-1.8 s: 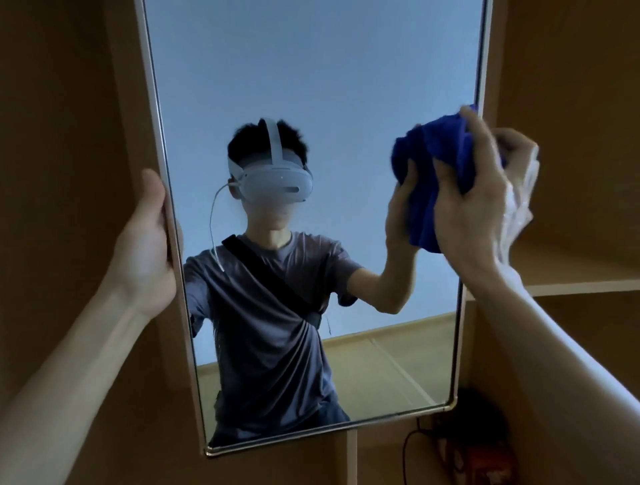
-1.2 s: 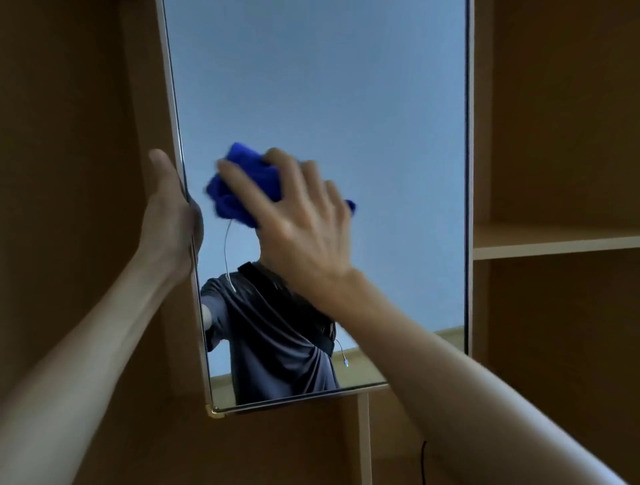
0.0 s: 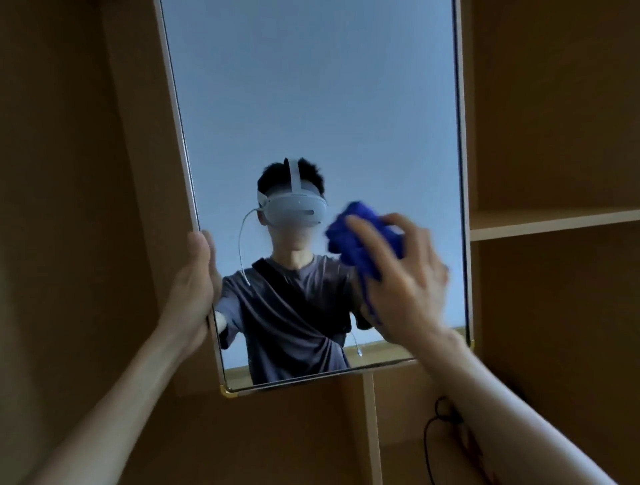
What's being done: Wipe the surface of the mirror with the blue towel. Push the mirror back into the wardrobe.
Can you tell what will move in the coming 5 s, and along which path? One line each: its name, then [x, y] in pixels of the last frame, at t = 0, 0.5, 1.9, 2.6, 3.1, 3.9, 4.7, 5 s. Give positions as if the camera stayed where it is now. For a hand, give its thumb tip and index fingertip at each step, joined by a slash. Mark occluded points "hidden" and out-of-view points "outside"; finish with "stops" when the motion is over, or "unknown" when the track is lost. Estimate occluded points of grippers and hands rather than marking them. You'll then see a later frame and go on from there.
blue towel: [366, 243] [299, 288] [234, 366] [457, 265] [451, 11] outside outside outside
tall metal-framed mirror: [325, 175] [330, 183] [326, 193] [323, 175] [306, 42] outside outside outside
left hand: [201, 231]/[228, 226] [156, 240]/[250, 236] [197, 237]/[222, 233] [200, 233]/[219, 263] [158, 2]/[176, 38] outside outside outside
right hand: [358, 258]/[358, 216] [298, 305]/[288, 264] [235, 361]/[216, 349] [448, 269]/[463, 232] [444, 32]/outside outside outside outside

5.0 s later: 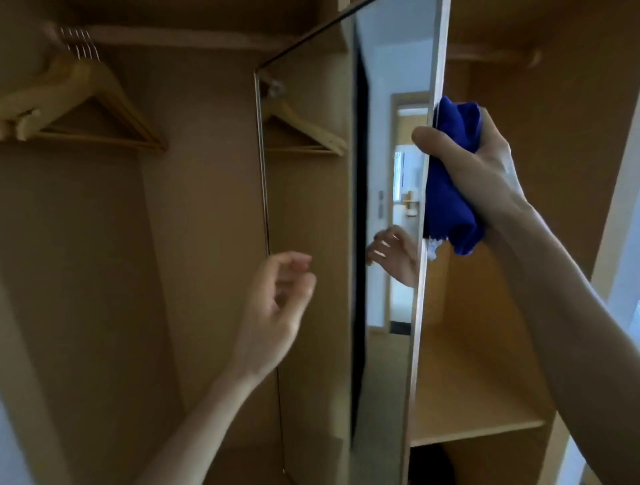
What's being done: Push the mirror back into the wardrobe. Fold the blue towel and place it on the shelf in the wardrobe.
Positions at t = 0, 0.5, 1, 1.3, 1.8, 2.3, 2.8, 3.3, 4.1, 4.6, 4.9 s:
blue towel: [453, 182] [365, 179] [366, 180] [352, 179] [342, 184] [370, 199] [442, 343] [453, 334] [458, 361] [446, 386] [439, 390]
tall metal-framed mirror: [345, 265] [323, 257] [325, 245] [319, 240] [315, 237] [321, 244] [391, 349] stops
left hand: [314, 280]/[313, 266] [353, 301]/[332, 261] [349, 283]/[319, 236] [336, 267]/[308, 231] [328, 253]/[302, 229] [329, 256]/[318, 241] [439, 338]/[431, 340] [440, 325]/[439, 320] [464, 356]/[457, 354] [419, 368]/[416, 374] [394, 382]/[400, 381]
right hand: [418, 129]/[444, 134] [326, 129]/[363, 115] [324, 134]/[363, 119] [310, 138]/[350, 134] [306, 146]/[340, 141] [348, 162]/[369, 170] [442, 298]/[433, 306] [468, 302]/[462, 311] [450, 337]/[447, 337] [447, 361]/[444, 355] [461, 370]/[459, 366]

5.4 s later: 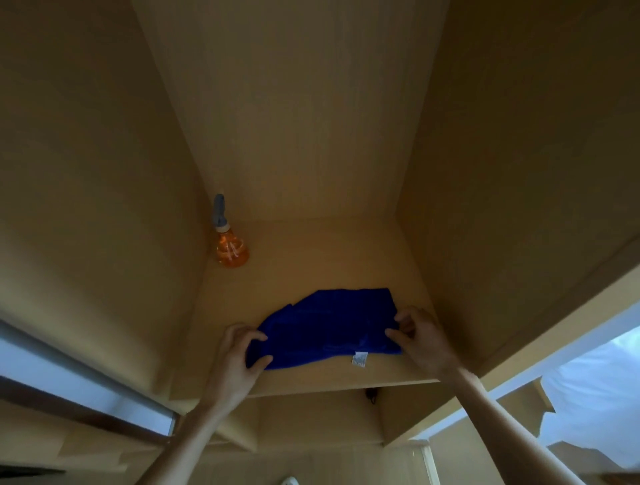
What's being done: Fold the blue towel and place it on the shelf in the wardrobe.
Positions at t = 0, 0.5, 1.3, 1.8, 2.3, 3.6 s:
blue towel: [328, 327] [325, 314] [311, 180] [317, 311] [318, 353] [317, 344]
left hand: [270, 359]/[267, 340] [248, 329]/[253, 336] [217, 144]/[209, 134] [242, 373]/[250, 366] [234, 408]/[241, 404] [305, 340]/[294, 311]
right hand: [387, 331]/[394, 323] [407, 314]/[398, 315] [433, 121]/[427, 121] [416, 354]/[409, 356] [423, 374]/[423, 379] [331, 338]/[337, 322]

